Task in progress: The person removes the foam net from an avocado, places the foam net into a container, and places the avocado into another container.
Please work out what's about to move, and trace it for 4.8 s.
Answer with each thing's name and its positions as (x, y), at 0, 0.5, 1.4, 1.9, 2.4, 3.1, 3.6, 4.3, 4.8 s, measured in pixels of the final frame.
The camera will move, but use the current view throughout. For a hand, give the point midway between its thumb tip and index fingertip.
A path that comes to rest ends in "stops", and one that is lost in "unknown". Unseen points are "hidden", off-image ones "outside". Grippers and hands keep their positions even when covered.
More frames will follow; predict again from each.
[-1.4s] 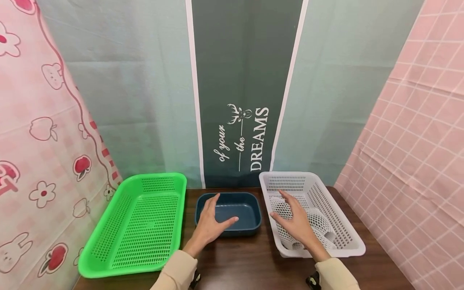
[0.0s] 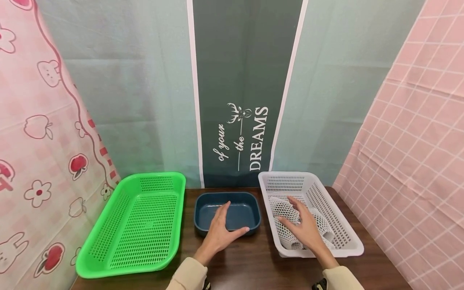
right hand: (291, 211) (293, 212) (301, 215) (304, 217) (303, 220) (302, 223) (300, 226) (295, 227) (291, 228)

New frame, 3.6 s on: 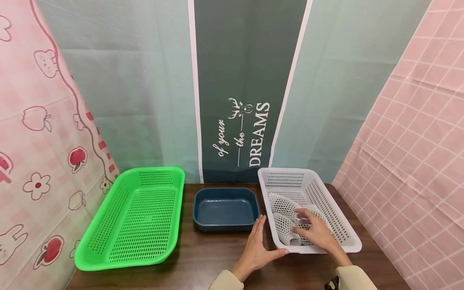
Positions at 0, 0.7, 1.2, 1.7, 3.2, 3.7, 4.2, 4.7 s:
right hand: (299, 223) (294, 224) (290, 225) (287, 228) stops

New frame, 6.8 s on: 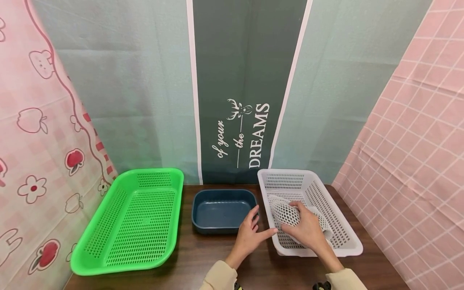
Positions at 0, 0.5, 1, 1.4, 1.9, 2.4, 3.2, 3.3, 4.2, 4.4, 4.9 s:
dark green avocado: (287, 215) (283, 214) (275, 215) (268, 220) (264, 225) (261, 224) (253, 221) (252, 221) (244, 226) (242, 229) (237, 237)
white foam net sleeve: (287, 215) (283, 214) (275, 215) (268, 220) (264, 225) (261, 224) (254, 221) (253, 221) (245, 226) (243, 229) (238, 237)
left hand: (271, 219) (265, 216) (261, 215) (261, 214) (261, 216) (257, 217) (247, 216) (246, 216) (240, 224) (238, 227) (233, 235)
right hand: (291, 217) (286, 216) (279, 217) (274, 223) (269, 228) (269, 225) (269, 222) (268, 222) (259, 228) (257, 231) (252, 238)

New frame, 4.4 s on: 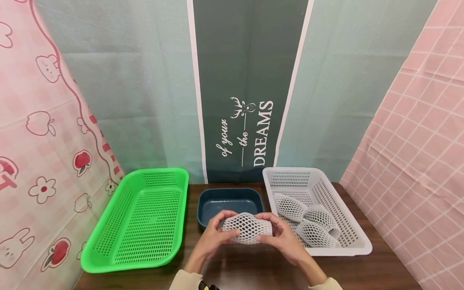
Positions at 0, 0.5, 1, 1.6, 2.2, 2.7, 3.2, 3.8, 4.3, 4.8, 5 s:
dark green avocado: (246, 228) (242, 236) (239, 244) (236, 254) (236, 261) (235, 264) stops
white foam net sleeve: (247, 228) (242, 236) (239, 244) (237, 254) (237, 261) (236, 264) stops
left hand: (243, 226) (238, 234) (234, 244) (231, 253) (231, 260) (231, 263) (230, 265) (215, 258) (217, 267) (223, 269) (222, 270)
right hand: (262, 230) (257, 237) (253, 246) (251, 256) (250, 262) stops

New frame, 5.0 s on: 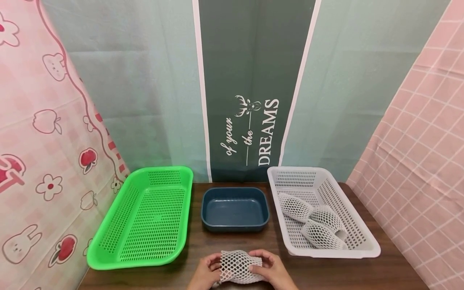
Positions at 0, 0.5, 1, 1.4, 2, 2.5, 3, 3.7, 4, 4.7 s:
dark green avocado: (237, 267) (237, 267) (232, 267) (226, 266) (224, 267) (216, 267) (206, 274) (199, 256) (189, 246) (164, 229)
white foam net sleeve: (240, 267) (241, 267) (242, 267) (246, 267) (247, 268) (248, 264) (243, 262) (236, 240) (236, 229) (235, 215)
left hand: (226, 270) (228, 269) (228, 271) (229, 267) (232, 272) (223, 270) (212, 276) (203, 258) (195, 248) (170, 230)
right hand: (254, 265) (255, 265) (261, 265) (264, 262) (264, 261) (272, 260) (267, 256) (260, 236) (259, 228) (255, 214)

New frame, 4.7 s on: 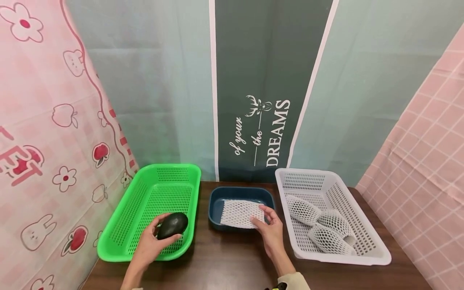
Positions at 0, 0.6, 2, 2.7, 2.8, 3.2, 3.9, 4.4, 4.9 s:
dark green avocado: (173, 226) (173, 229) (174, 235) (174, 237) (172, 240) stops
white foam net sleeve: (241, 214) (238, 203) (235, 207) stops
left hand: (178, 226) (178, 233) (178, 241) (180, 238) (180, 238) (180, 239) (179, 229) (173, 210) (176, 201)
right hand: (262, 215) (255, 203) (250, 207) (249, 215) (249, 214) (250, 211) (251, 202) (251, 198) (257, 195)

